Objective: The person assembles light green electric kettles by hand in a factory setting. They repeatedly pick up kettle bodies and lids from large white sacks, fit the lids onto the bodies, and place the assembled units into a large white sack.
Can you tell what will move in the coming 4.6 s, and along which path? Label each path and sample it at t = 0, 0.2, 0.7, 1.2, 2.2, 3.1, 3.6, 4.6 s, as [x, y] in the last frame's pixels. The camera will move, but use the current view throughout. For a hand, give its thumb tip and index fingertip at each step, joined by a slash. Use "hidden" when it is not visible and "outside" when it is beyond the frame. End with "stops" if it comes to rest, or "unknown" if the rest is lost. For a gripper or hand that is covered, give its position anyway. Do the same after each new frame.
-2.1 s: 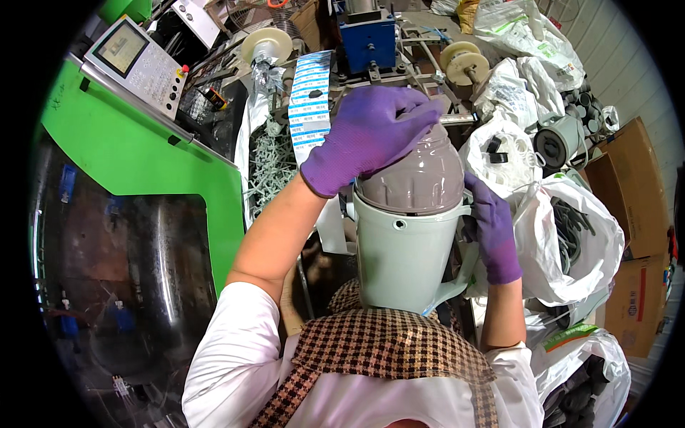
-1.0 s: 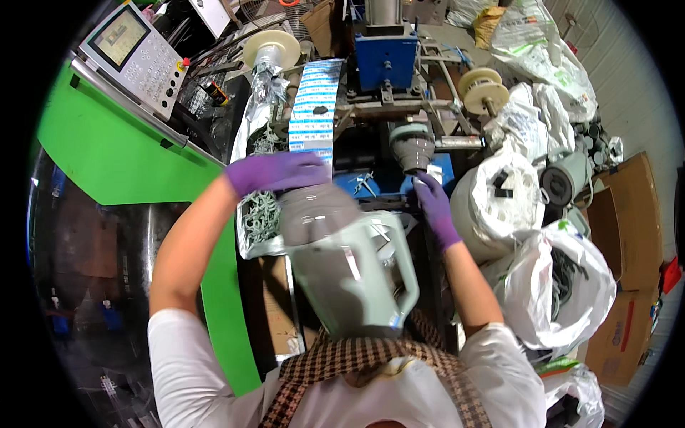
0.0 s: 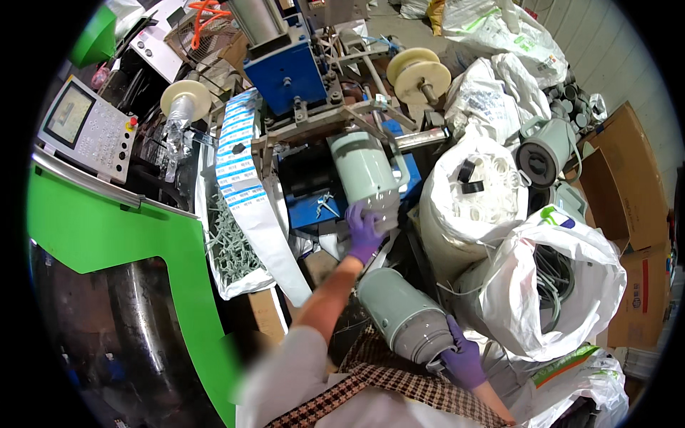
light green kettle with grey top: [366, 180] [358, 173] [363, 154] [330, 162] stops
light green kettle with grey top: [405, 315] [394, 320] [378, 315] [328, 336] [232, 332] [337, 265] [395, 271] [380, 249]
small blue and white sticker: hidden hidden hidden hidden [273, 180] [454, 221] [455, 245] hidden
left hand: [382, 227]/[374, 219] [370, 212]/[362, 202] [365, 178]/[367, 158] [378, 360]/[381, 327] [206, 371]/[191, 352] [317, 302]/[293, 275] [352, 308]/[345, 290] [320, 116]/[332, 108]
right hand: [442, 352]/[450, 320] [436, 353]/[441, 321] [425, 331]/[427, 295] [371, 324]/[378, 276] [272, 185]/[270, 174] [452, 232]/[457, 219] [461, 246]/[458, 251] [564, 297]/[569, 292]

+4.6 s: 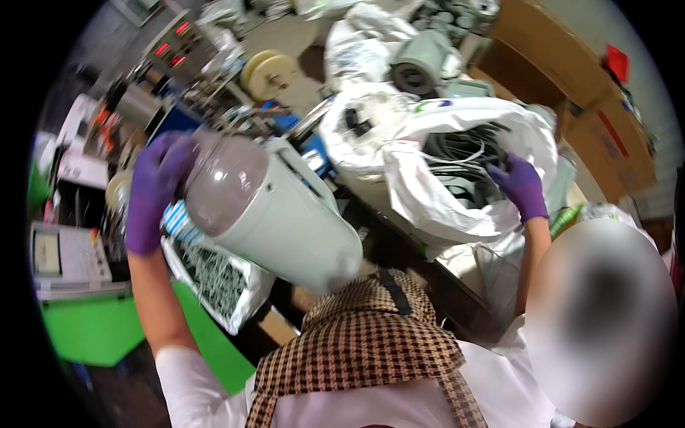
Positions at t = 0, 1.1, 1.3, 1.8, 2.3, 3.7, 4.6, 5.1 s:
light green kettle with grey top: [273, 212] [237, 304] [232, 305] [229, 307] [241, 315] [369, 273] [267, 274] [299, 288]
light green arched carry handle: hidden [207, 187] [186, 208] [166, 187] [187, 181] [370, 288] [234, 316] [349, 284]
round grey kettle base: hidden hidden hidden hidden hidden hidden [399, 330] [409, 300]
left hand: [190, 153]/[196, 144] [173, 246]/[209, 208] [155, 276]/[194, 229] [164, 283]/[181, 241] [199, 290]/[197, 284] [363, 183]/[380, 177] [192, 286]/[188, 262] [202, 243]/[213, 225]
right hand: [490, 170]/[497, 164] [249, 200]/[243, 178] [241, 214]/[232, 190] [245, 215]/[247, 163] [284, 243]/[280, 196] [496, 424]/[514, 419] [420, 318]/[429, 297] [401, 293]/[407, 275]

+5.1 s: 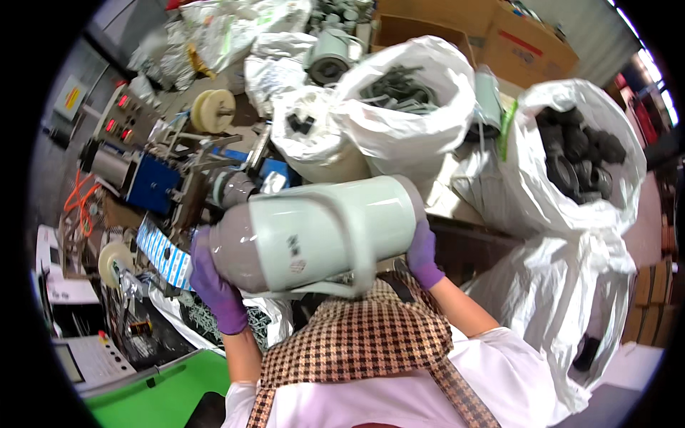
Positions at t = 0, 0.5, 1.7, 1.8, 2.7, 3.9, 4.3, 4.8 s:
light green kettle with grey top: [312, 235] [466, 195] [459, 170] stops
light green kettle body: hidden hidden hidden hidden hidden outside [232, 364] [268, 310]
light green arched carry handle: [355, 230] [484, 216] hidden hidden hidden hidden hidden hidden
round grey kettle base: [412, 209] hidden [455, 181] stops
green sliding machine door with window: [171, 398] [171, 398] [171, 398] [171, 398] hidden hidden outside outside
star-shaped green plastic sprue: hidden hidden hidden hidden hidden outside [227, 362] [268, 304]
left hand: [208, 248]/[213, 234] [458, 257]/[467, 225] [165, 417]/[160, 412] [154, 421]/[150, 415] outside outside outside [119, 381]/[125, 388]
right hand: [405, 225]/[402, 212] [442, 238]/[447, 240] [435, 244]/[434, 251] [431, 248]/[430, 254] [255, 425]/[252, 426] outside [257, 355]/[247, 368] [302, 328]/[272, 330]

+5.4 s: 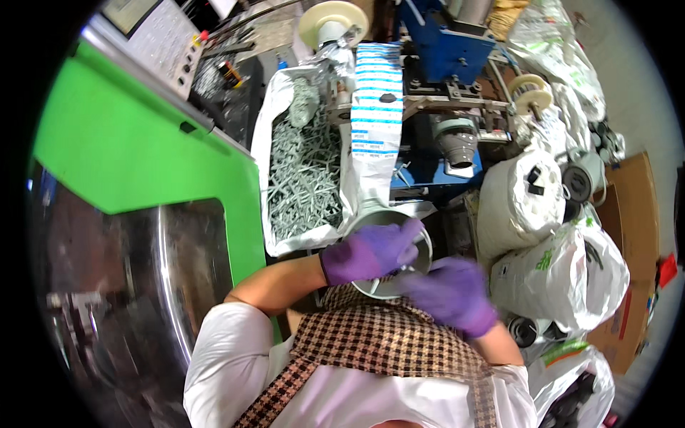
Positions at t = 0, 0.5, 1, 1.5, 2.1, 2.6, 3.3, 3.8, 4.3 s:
light green kettle body: [387, 253] [471, 229] [348, 276] [298, 263] [314, 228] [347, 204] [426, 247] [496, 315] [475, 329]
star-shaped green plastic sprue: [383, 273] [184, 256] hidden hidden hidden hidden hidden hidden hidden
small blue and white sticker: hidden hidden hidden hidden [381, 149] [416, 182] hidden hidden hidden
left hand: [408, 266]/[419, 247] [240, 213]/[213, 175] [324, 266]/[330, 243] [283, 312]/[271, 300] [268, 271]/[264, 249] [285, 231]/[293, 210] [378, 241]/[390, 216] [554, 391]/[565, 396] [549, 411]/[550, 412]
right hand: [416, 288]/[413, 265] [508, 219]/[507, 219] [378, 248]/[382, 219] [384, 162]/[395, 137] [393, 156]/[397, 145] [428, 181]/[426, 171] [480, 280]/[519, 268] [507, 310]/[518, 291] [487, 314]/[499, 298]

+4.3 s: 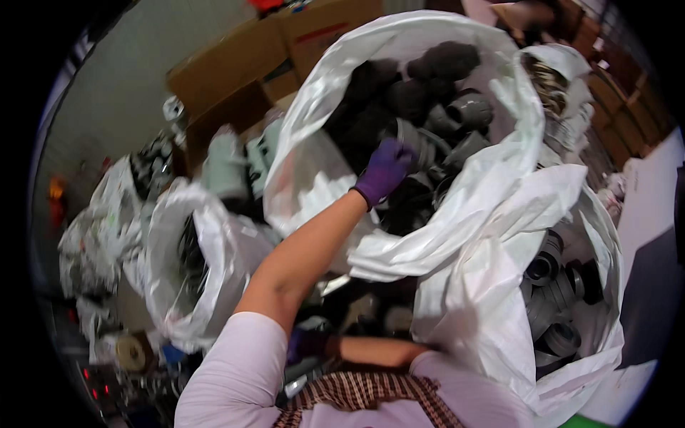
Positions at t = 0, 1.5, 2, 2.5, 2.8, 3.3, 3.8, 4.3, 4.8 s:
light green kettle with grey top: [187, 380] [187, 380] [187, 380] [187, 380] [187, 380] [187, 380] [187, 380] [187, 380] [216, 369]
light green kettle body: [308, 358] outside outside outside outside outside outside outside outside
grey domed kettle lid: [412, 148] outside outside outside outside outside outside outside outside
right hand: [282, 364]/[270, 344] outside [183, 404]/[182, 404] outside outside outside/[185, 419] outside [206, 388]/[189, 373] [234, 347]/[229, 353]

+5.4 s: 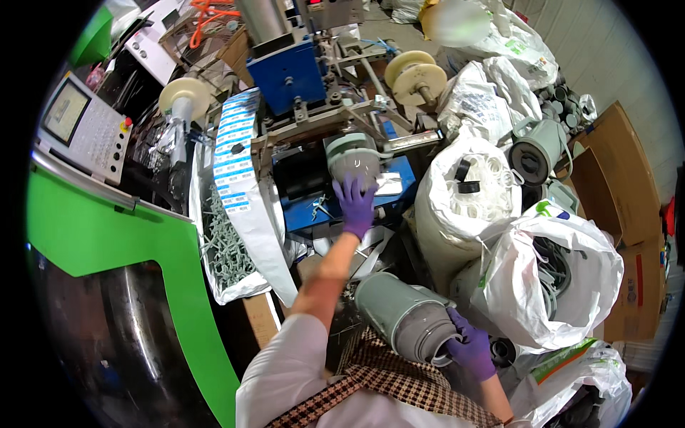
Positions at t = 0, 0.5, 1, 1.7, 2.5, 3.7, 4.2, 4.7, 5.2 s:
light green kettle with grey top: [407, 316] [468, 332] [371, 275] [438, 301] [396, 289] [345, 360] [368, 384] [411, 381] [416, 347]
light green kettle body: [351, 150] [313, 174] [313, 174] [313, 174] [313, 174] [313, 174] hidden hidden hidden
grey domed kettle lid: [356, 171] [319, 196] [319, 196] [319, 196] [319, 196] [319, 196] hidden hidden hidden
light green arched carry handle: hidden hidden hidden [646, 231] [629, 274] [449, 224] [418, 345] [385, 416] [405, 386]
left hand: [373, 194]/[375, 187] [443, 365]/[481, 338] [373, 125]/[386, 121] [492, 179]/[488, 203] [402, 148]/[430, 159] [335, 297]/[350, 297] [446, 307]/[481, 339] [501, 358]/[505, 355] [507, 310]/[512, 305]
right hand: [449, 340]/[452, 310] [466, 321]/[492, 263] [524, 256]/[522, 254] [584, 310]/[597, 303] [563, 337]/[560, 338] [486, 311]/[461, 267] [477, 365]/[485, 331] outside outside

